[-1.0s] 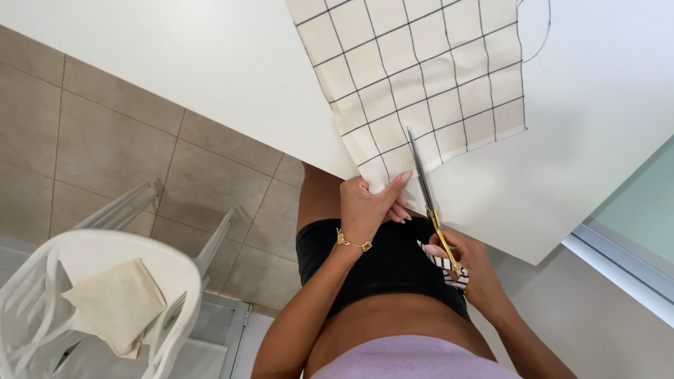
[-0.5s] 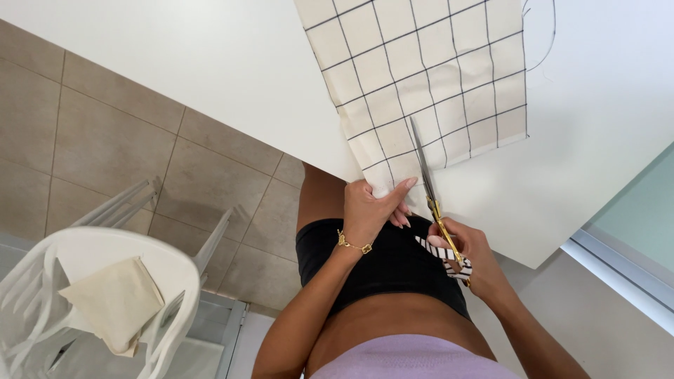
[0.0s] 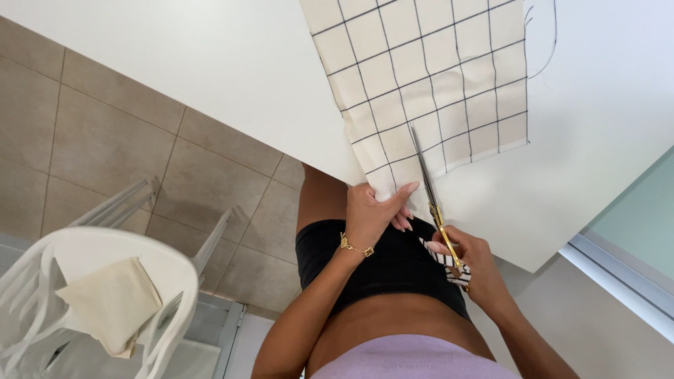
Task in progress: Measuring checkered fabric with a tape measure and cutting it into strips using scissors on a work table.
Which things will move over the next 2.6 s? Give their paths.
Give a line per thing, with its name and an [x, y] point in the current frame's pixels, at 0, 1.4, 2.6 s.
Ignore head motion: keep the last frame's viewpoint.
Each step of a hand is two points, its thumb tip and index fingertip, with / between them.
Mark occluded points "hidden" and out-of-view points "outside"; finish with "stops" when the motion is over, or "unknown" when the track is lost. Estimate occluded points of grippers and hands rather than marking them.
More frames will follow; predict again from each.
gold-handled scissors: [435, 213] [434, 196] [431, 177]
left hand: [415, 188]/[407, 216] [412, 191]/[402, 218] [416, 189]/[395, 228]
right hand: [428, 241]/[433, 248] [429, 228]/[431, 234] [448, 231]/[435, 225]

